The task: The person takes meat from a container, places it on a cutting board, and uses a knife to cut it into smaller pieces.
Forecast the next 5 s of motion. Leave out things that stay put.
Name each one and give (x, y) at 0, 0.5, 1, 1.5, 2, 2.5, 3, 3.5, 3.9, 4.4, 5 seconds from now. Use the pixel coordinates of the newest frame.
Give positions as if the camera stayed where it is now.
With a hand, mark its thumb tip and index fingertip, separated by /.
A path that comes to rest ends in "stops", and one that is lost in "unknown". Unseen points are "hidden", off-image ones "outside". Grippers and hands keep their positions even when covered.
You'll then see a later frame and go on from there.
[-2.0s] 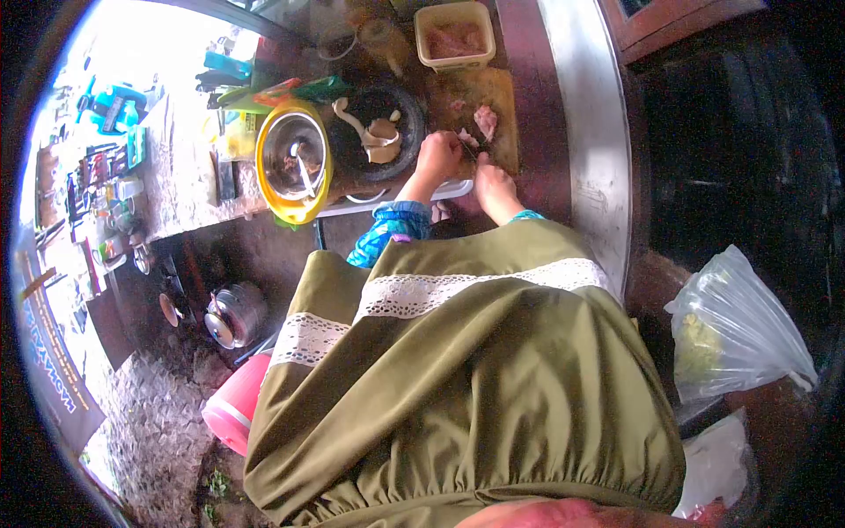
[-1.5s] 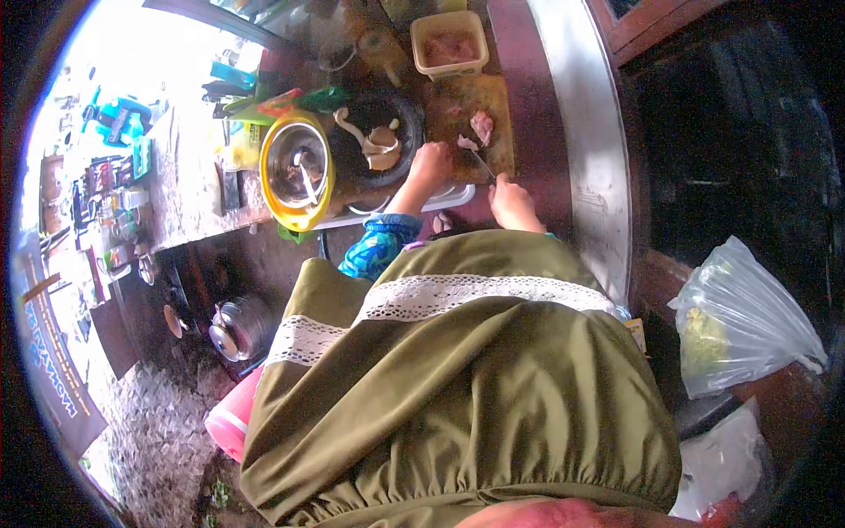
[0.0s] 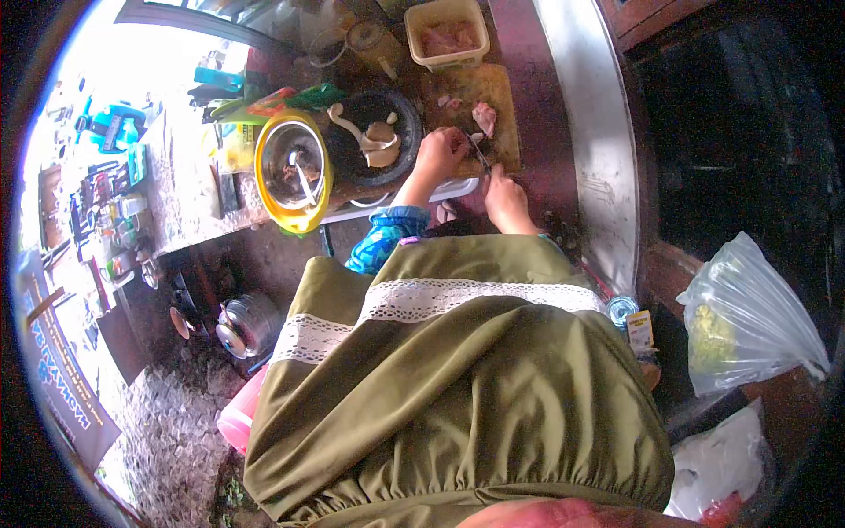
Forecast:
small black-handled knife: (482, 158) (480, 154) (476, 152) (482, 159) (481, 161) (486, 167) (518, 170) (522, 168) (523, 164) (520, 165) (502, 160)
larger chunk of raw pink meat: (485, 119) (485, 119) (485, 119) (485, 119) (485, 119) (485, 119) (485, 119) (485, 119) (486, 124) (479, 129) (478, 140)
left hand: (466, 144)/(461, 137) (465, 141)/(466, 138) (468, 140)/(464, 138) (468, 139)/(463, 137) (466, 140)/(464, 139) (454, 128)/(450, 130) (476, 132)/(475, 129) (461, 102)/(458, 91) (483, 118)/(481, 114) (483, 126)/(475, 122) (485, 138)/(476, 127)
right hand: (488, 174)/(497, 172) (482, 170)/(489, 168) (479, 171)/(489, 169) (484, 173)/(494, 170) (486, 174)/(495, 174) (492, 189)/(502, 186) (518, 186)/(527, 188) (521, 181)/(531, 181) (522, 181)/(533, 182) (518, 180)/(530, 177) (505, 177)/(514, 176)

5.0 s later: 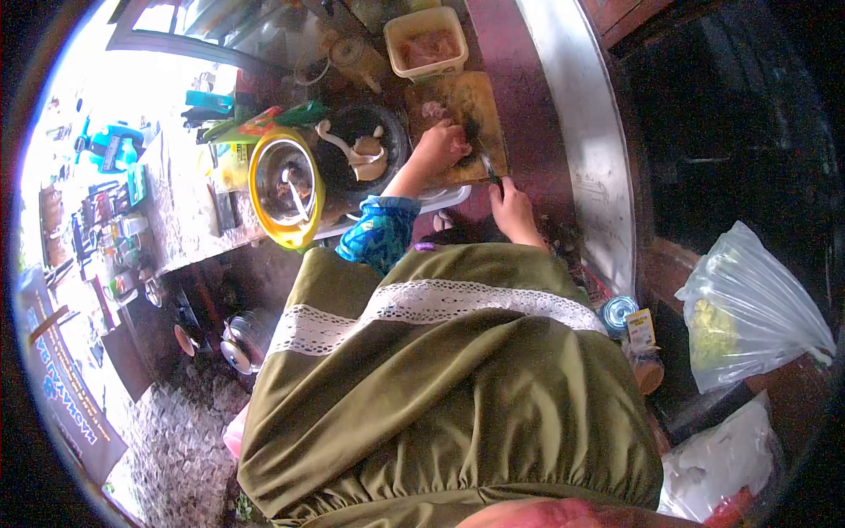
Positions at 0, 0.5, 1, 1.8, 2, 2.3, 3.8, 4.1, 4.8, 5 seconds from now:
small black-handled knife: (488, 166) (489, 168) (480, 171) (466, 131) (460, 131) (449, 133) (428, 146) stops
larger chunk of raw pink meat: (463, 148) (458, 148) (458, 150) (459, 154) (458, 156) (446, 154) hidden hidden hidden hidden
left hand: (469, 145)/(461, 136) (456, 148)/(460, 141) (466, 154)/(459, 148) (455, 153)/(449, 146) (455, 151)/(449, 145) (454, 161)/(453, 153) (438, 157)/(432, 154) (438, 154)/(434, 149) (439, 155)/(432, 150) (444, 159)/(432, 154)
right hand: (492, 183)/(502, 181) (491, 185)/(501, 180) (486, 187)/(490, 189) (473, 156)/(483, 154) (472, 158)/(478, 151) (456, 155)/(469, 149) (432, 152)/(436, 143) stops

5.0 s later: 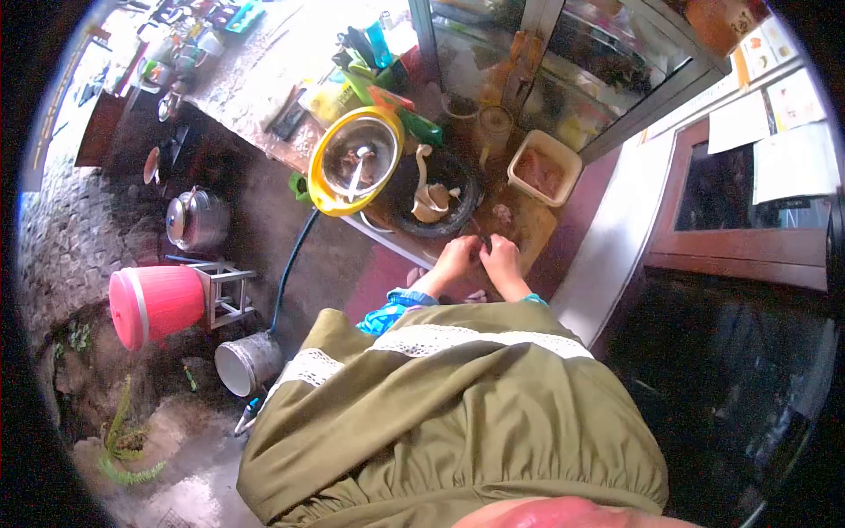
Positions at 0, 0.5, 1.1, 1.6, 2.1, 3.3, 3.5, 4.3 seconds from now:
small black-handled knife: (485, 239) (486, 234) (495, 229) (495, 232) (507, 233) stops
larger chunk of raw pink meat: hidden hidden (487, 251) (488, 255) (502, 251) (505, 247) hidden hidden
left hand: (483, 255)/(478, 244) (481, 250)/(480, 243) (487, 261)/(493, 243) (491, 264)/(494, 244) (498, 256)/(501, 247) (499, 252)/(495, 246) (501, 257)/(498, 248) (503, 249)/(499, 248)
right hand: (484, 244)/(491, 241) (483, 239)/(491, 235) (495, 246)/(503, 245) (494, 249)/(502, 247) (505, 244)/(511, 247) (508, 245)/(514, 247) (510, 247)/(517, 249) (508, 245)/(511, 244)

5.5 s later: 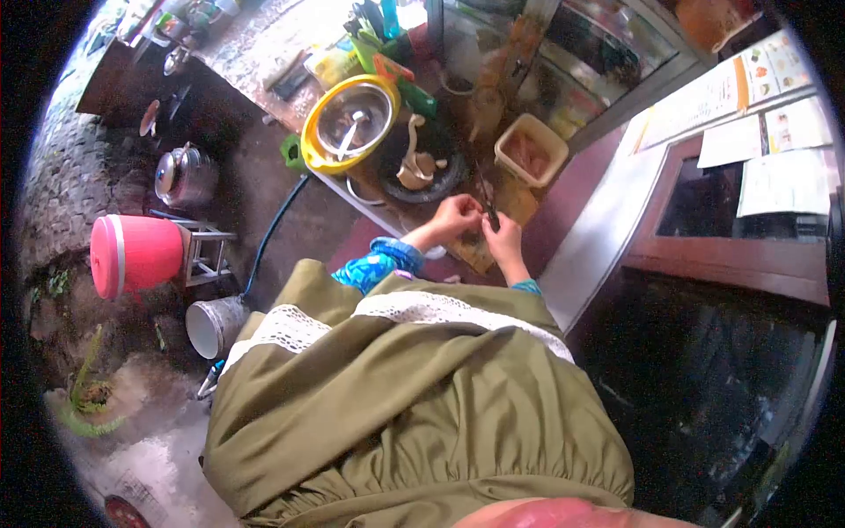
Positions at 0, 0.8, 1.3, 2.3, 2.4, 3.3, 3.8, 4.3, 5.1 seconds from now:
small black-handled knife: (487, 203) (473, 208) (501, 196) (515, 204) (514, 204) (488, 206) (527, 211) (515, 218) (494, 274)
left hand: (480, 211)/(478, 206) (476, 215)/(472, 221) (480, 218)/(476, 221) (479, 218)/(483, 222) (479, 219)/(483, 222) (472, 221)/(469, 221) (466, 213)/(465, 214) (467, 223)/(482, 215) (493, 228)/(480, 225)
right hand: (485, 215)/(489, 214) (478, 220)/(487, 216) (490, 217)/(491, 220) (492, 221)/(489, 226) (491, 221)/(489, 226) (478, 218)/(485, 217) (515, 217)/(519, 222) (510, 215)/(517, 218) (485, 278)/(490, 279)

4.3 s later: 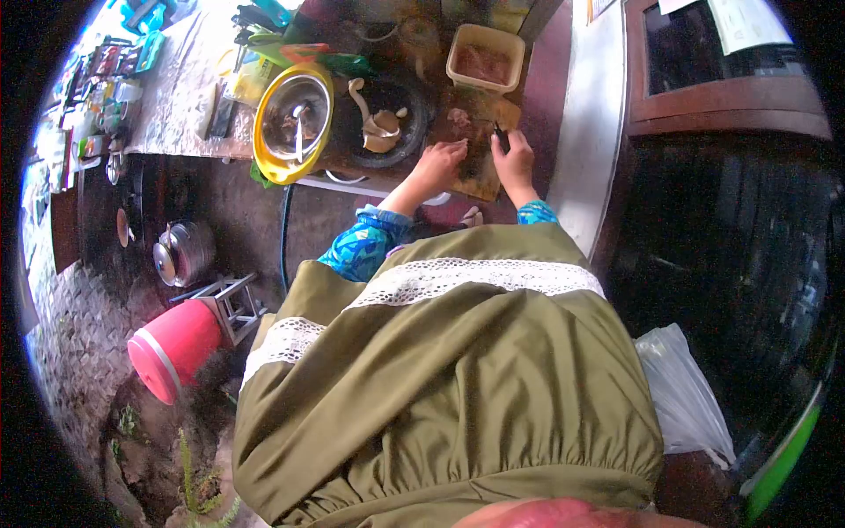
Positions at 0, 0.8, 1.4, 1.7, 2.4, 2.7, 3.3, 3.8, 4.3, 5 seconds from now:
small black-handled knife: (500, 133) (505, 198) (473, 191) (484, 193) (481, 199) (478, 177) (470, 172) (469, 172) (465, 162) (462, 171)
larger chunk of raw pink meat: (458, 151) (478, 155) (465, 164) (467, 157) stops
left hand: (454, 160)/(465, 145) (482, 153)/(468, 155) (469, 149)/(458, 152) (472, 140)/(469, 134) (466, 156)/(466, 149) (466, 152)/(459, 148) stops
right hand: (494, 132)/(503, 132) (498, 206)/(504, 205) (469, 207)/(484, 202) (476, 212)/(492, 209) (476, 199)/(485, 196) (482, 192)/(489, 191) (475, 186)/(481, 189) (472, 187)/(480, 194) (465, 180)/(473, 187) (461, 187)/(469, 193)

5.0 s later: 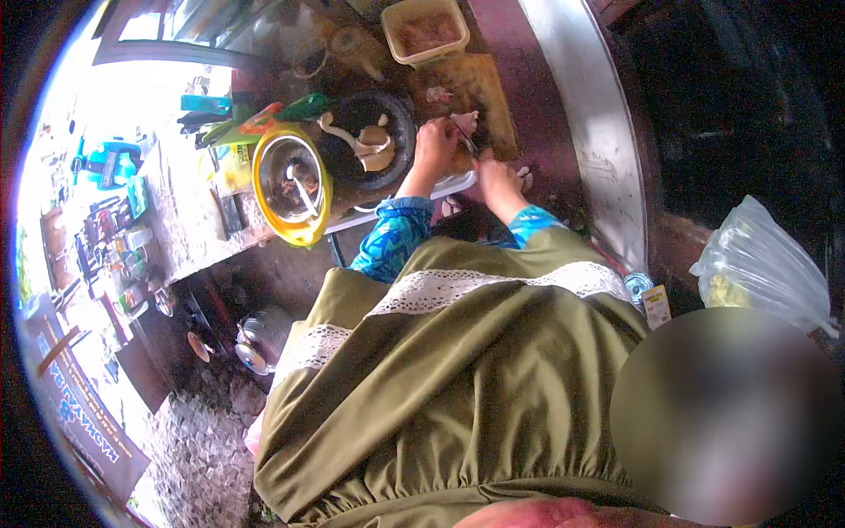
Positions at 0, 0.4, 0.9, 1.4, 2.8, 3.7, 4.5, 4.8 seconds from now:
small black-handled knife: (469, 144) (473, 148) (475, 151) (473, 144) (457, 135) (492, 151) (514, 155) (494, 153)
left hand: (456, 125)/(451, 125) (459, 125)/(452, 118) (460, 128)/(447, 120) (457, 128)/(450, 119) (445, 151)/(435, 149) (474, 124)/(459, 115) (473, 123)/(470, 114) (471, 131)/(459, 126)
right hand: (477, 159)/(488, 161) (482, 163)/(492, 164) (483, 166)/(496, 166) (481, 158)/(491, 158) (473, 155)/(477, 152) (502, 171)/(515, 169) (510, 168)/(519, 168) (500, 167)/(507, 169)

